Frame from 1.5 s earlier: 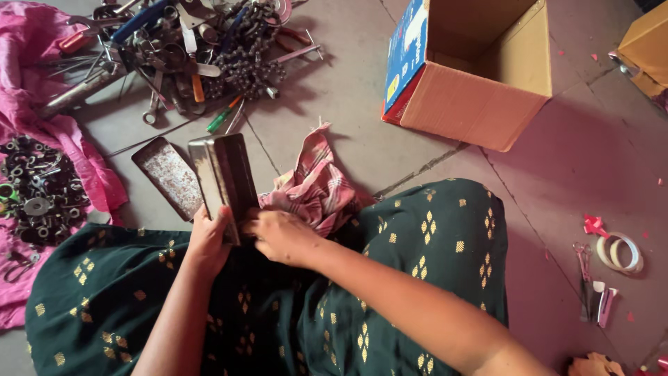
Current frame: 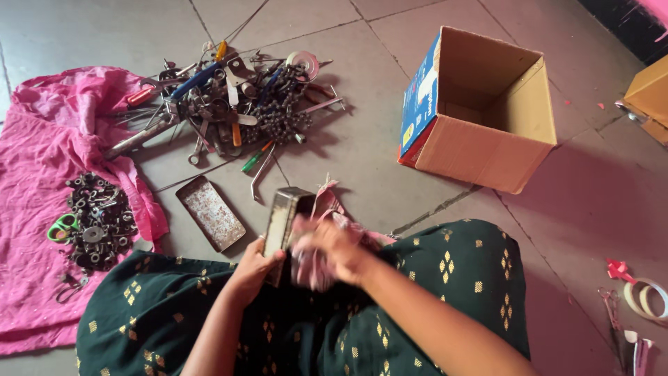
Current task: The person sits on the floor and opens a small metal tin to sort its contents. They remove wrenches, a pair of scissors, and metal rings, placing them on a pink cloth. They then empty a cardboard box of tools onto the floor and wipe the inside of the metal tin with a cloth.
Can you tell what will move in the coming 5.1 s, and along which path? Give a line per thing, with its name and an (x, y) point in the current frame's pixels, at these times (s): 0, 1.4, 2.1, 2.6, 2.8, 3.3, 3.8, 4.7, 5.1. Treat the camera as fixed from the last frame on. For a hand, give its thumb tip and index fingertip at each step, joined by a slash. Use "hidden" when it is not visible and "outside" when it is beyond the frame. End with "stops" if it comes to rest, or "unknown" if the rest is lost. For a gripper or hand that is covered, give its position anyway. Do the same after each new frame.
small rectangular metal tin: (287, 230) (282, 245) (277, 246) (289, 243) (286, 232) (272, 236) (280, 232) (272, 236) (271, 237)
pink and white checked rag: (322, 242) (336, 219) (331, 219) (331, 222) (334, 222) (328, 231) (333, 237) (330, 228) (330, 224)
left hand: (281, 250)/(283, 242) (294, 272)/(281, 219) (292, 270)/(281, 222) (294, 265)/(275, 211) (295, 253)/(259, 201) (279, 248)/(259, 219) (257, 256)/(247, 229) (265, 253)/(249, 233) (265, 251)/(245, 231)
right hand: (302, 247)/(294, 237) (300, 245)/(277, 224) (296, 248)/(274, 234) (320, 230)/(292, 210) (320, 231)/(295, 204) (305, 243)/(282, 218) (287, 258)/(262, 243) (301, 252)/(261, 225) (304, 237)/(275, 209)

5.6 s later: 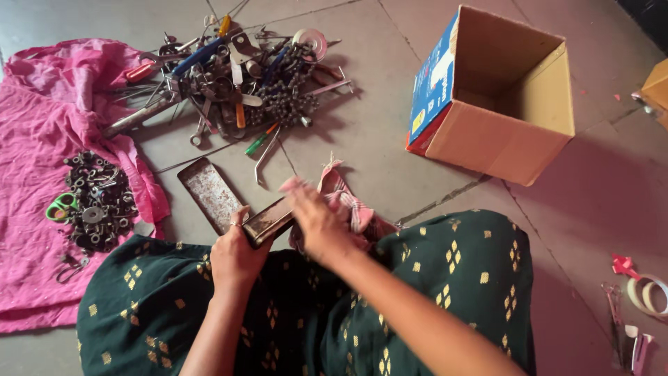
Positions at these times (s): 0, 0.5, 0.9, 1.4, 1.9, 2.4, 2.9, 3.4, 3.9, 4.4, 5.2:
small rectangular metal tin: (273, 220) (278, 209) (299, 203) (275, 212) (283, 215) (286, 217) (304, 205) (324, 189) (328, 190) (319, 197) (318, 186)
pink and white checked rag: (338, 211) (331, 230) (342, 185) (327, 204) (334, 202) (340, 201) (337, 209) (348, 211) (346, 210) (351, 215) (342, 220)
left hand: (272, 232)/(246, 206) (265, 221)/(242, 208) (286, 235)/(263, 198) (286, 239)/(271, 214) (294, 240)/(274, 208) (295, 239)/(272, 209) (308, 227)/(288, 196) (334, 195)/(322, 180) (337, 202)/(324, 179) (339, 210)/(329, 169) (327, 209)/(310, 159)
right hand: (313, 223)/(286, 189) (328, 202)/(319, 177) (316, 198)/(300, 178) (280, 233)/(264, 219) (295, 231)/(273, 218) (306, 213)/(280, 200) (337, 190)/(328, 180) (339, 185)/(339, 173) (339, 182)/(342, 173) (342, 183)/(347, 177) (327, 198)/(344, 177)

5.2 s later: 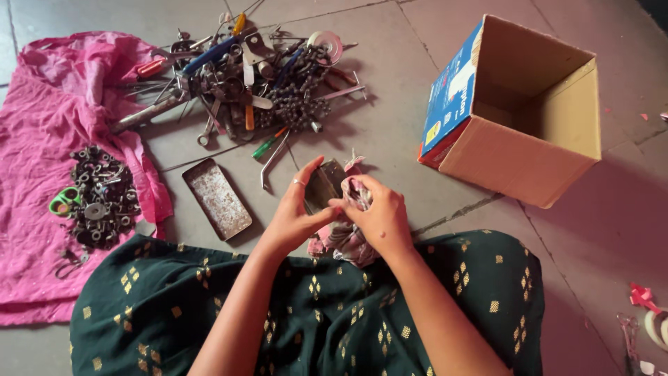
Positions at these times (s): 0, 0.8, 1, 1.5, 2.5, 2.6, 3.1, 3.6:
small rectangular metal tin: (326, 188) (333, 198) (335, 191) (344, 188) (345, 186) (345, 186) (344, 187) (320, 179)
pink and white checked rag: (349, 225) (350, 217) (354, 217) (358, 219) (357, 218) (357, 218) (357, 218) (359, 209)
left hand: (334, 211)/(319, 160) (346, 223)/(341, 170) (348, 219)/(345, 165) (352, 214)/(351, 163) (352, 213)/(348, 161) (351, 213)/(348, 162) (350, 212)/(345, 162) (348, 203)/(319, 160)
right hand: (335, 201)/(353, 180) (347, 191)/(347, 180) (351, 180)/(356, 171) (359, 177)/(366, 170) (355, 174)/(363, 167) (356, 173)/(363, 167) (353, 173)/(361, 166) (395, 156)/(393, 148)

